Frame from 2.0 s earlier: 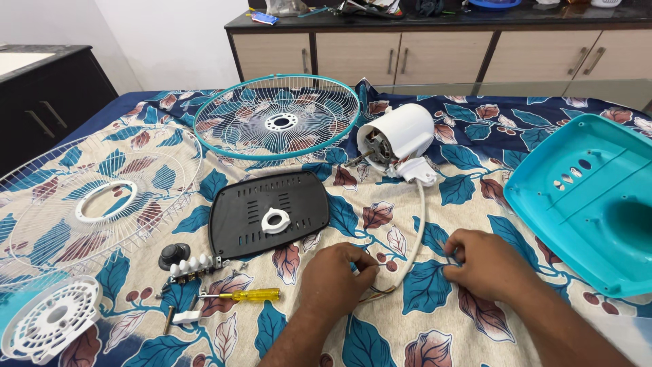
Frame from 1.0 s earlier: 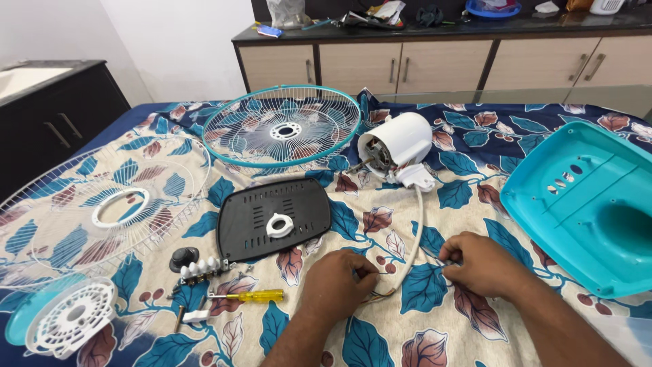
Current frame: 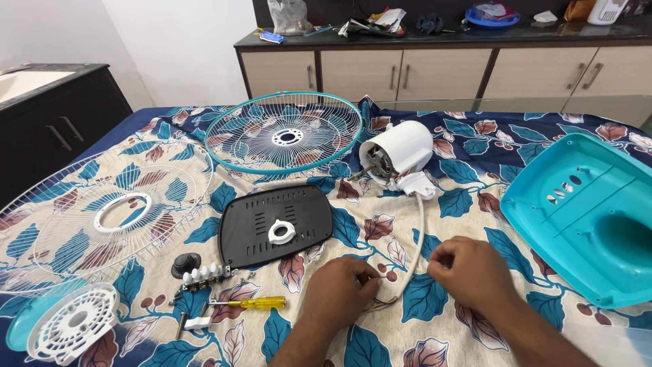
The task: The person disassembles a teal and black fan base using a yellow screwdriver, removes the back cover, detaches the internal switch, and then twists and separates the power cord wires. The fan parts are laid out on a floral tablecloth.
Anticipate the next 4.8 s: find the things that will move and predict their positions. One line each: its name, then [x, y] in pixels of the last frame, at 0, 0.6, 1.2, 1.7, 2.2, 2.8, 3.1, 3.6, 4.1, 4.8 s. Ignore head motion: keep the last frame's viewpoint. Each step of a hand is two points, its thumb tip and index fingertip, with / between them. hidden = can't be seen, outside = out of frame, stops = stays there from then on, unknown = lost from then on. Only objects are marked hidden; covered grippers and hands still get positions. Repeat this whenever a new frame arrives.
white motor cord with thin wire ends: [416, 261] [417, 259] [417, 258] [421, 247] [420, 250] [418, 248] [417, 254] stops
small thin blue-handled cutting tool: [430, 271] [428, 275] [424, 279] [400, 282] [393, 284] [402, 271] [398, 282] stops
left hand: [378, 283]/[374, 281] [378, 281]/[375, 278] [379, 279]/[380, 273] [384, 273]/[380, 271] [383, 272]/[379, 273] [370, 264]/[373, 259] [374, 266]/[370, 266] [381, 270]/[375, 271] stops
right hand: [429, 268]/[433, 265] [434, 286]/[428, 268] [435, 290]/[429, 271] [401, 291]/[402, 279] [391, 297]/[395, 277] [405, 278]/[396, 270] [396, 296]/[391, 293] [391, 301]/[392, 304] stops

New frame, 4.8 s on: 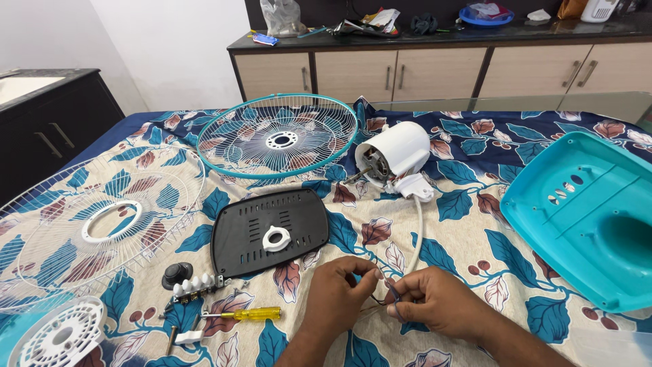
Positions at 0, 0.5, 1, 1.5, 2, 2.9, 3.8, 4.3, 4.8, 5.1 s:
right hand: [390, 312]/[391, 313] [391, 313]/[393, 313] [391, 312]/[393, 313] [391, 311]/[395, 315] [401, 308]/[395, 293] [405, 304]/[397, 293] [398, 309]/[397, 304] [394, 312]/[404, 314] stops

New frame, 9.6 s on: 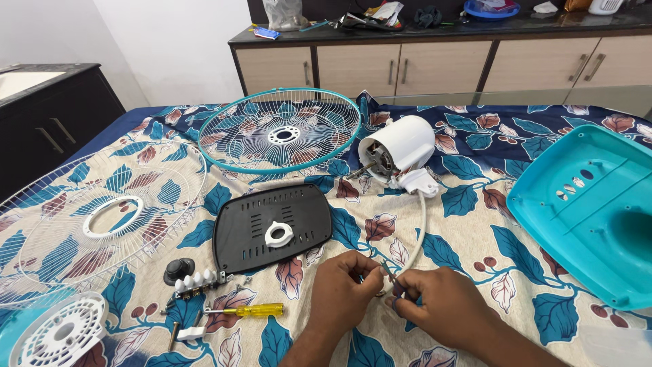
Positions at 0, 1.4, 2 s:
right hand: [392, 305]/[401, 298] [390, 307]/[394, 311] [385, 306]/[392, 316]

